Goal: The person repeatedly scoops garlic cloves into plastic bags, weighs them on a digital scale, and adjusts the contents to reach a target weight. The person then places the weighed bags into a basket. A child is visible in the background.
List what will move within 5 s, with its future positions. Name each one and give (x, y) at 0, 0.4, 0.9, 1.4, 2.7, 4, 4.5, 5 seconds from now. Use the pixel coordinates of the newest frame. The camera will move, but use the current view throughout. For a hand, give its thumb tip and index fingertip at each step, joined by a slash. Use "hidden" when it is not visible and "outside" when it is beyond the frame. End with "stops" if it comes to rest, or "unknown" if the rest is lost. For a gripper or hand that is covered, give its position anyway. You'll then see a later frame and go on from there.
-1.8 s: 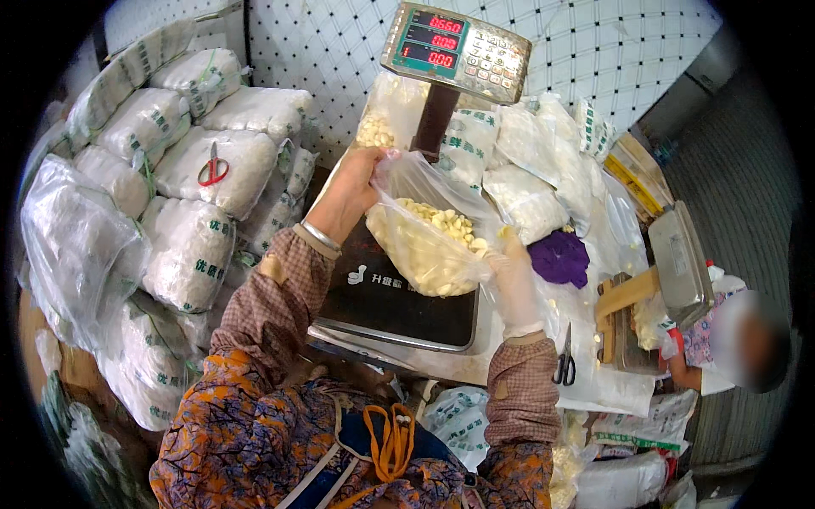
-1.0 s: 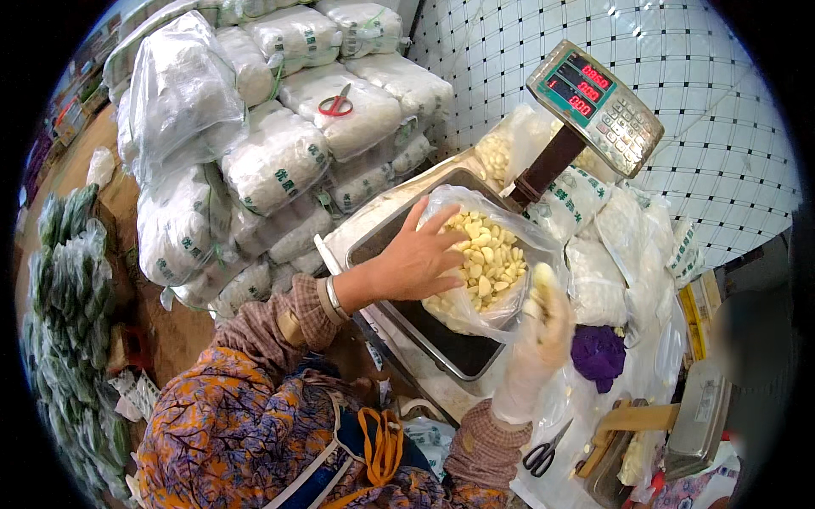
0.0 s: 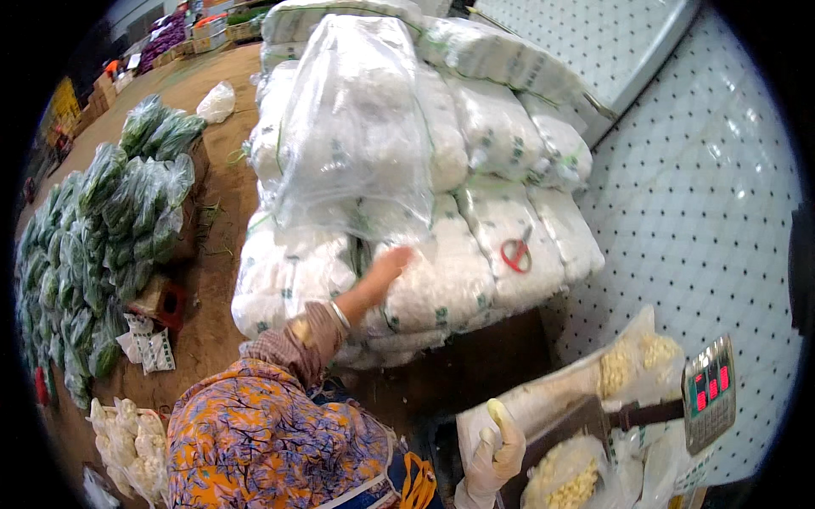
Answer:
white garlic bag with green print: hidden hidden hidden hidden (366, 209) outside outside outside
large clear plastic sack: (357, 134) (348, 106) (368, 146) (363, 137) (370, 139) (379, 172) stops
left hand: (406, 263)/(408, 253) (356, 167)/(369, 177) (366, 342)/(384, 338) (341, 270)/(367, 232) (347, 169)/(349, 157) (475, 419)/(522, 399) outside outside
right hand: (491, 431)/(502, 413) (395, 288)/(396, 269) (389, 277)/(391, 260) (404, 256)/(405, 238) (392, 263)/(387, 244) outside unknown

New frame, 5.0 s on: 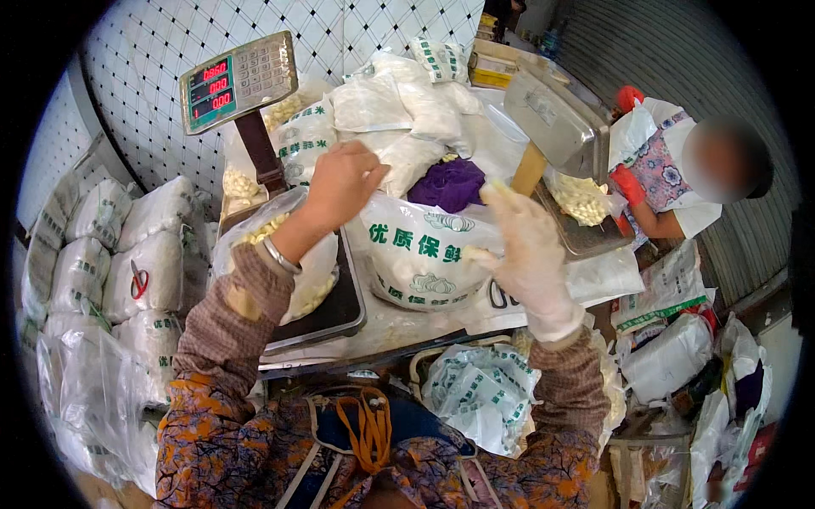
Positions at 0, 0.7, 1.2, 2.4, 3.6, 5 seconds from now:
white garlic bag with green print: (424, 255) (427, 258) (427, 259) (397, 258) (337, 304) (332, 303)
left hand: (389, 176)/(381, 175) (460, 223)/(453, 220) (447, 218)/(446, 215) (289, 284)/(294, 271) (293, 336)/(351, 312) (292, 336)/(345, 308)
right hand: (501, 227)/(511, 204) (475, 219)/(474, 218) (602, 270)/(601, 266) (452, 212)/(452, 191) (274, 222)/(278, 221) (281, 210)/(274, 211)

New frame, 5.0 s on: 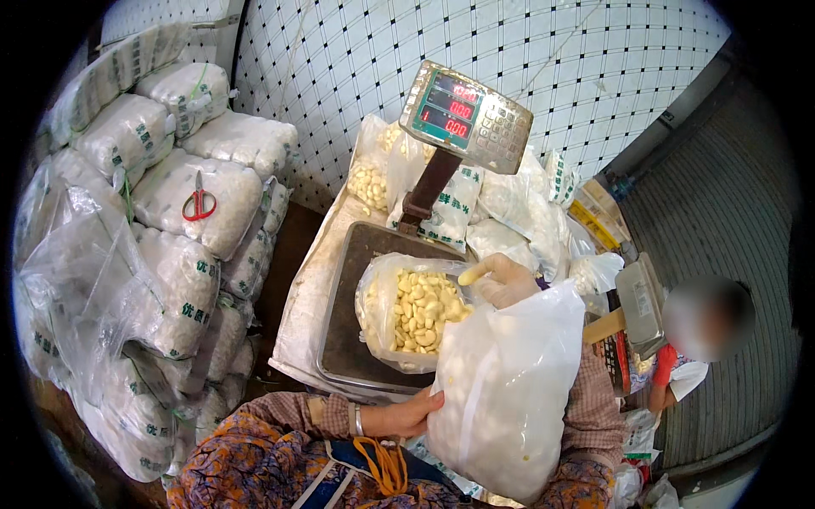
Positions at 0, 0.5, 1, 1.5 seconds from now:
white garlic bag with green print: (507, 388) (578, 397) (534, 376) (535, 368)
left hand: (442, 396)/(468, 381) (532, 392)/(532, 349) (473, 402)/(487, 386) (365, 282)/(357, 265)
right hand: (486, 288)/(475, 283) (624, 315)/(624, 305) (556, 340)/(555, 332) (396, 301)/(406, 278)

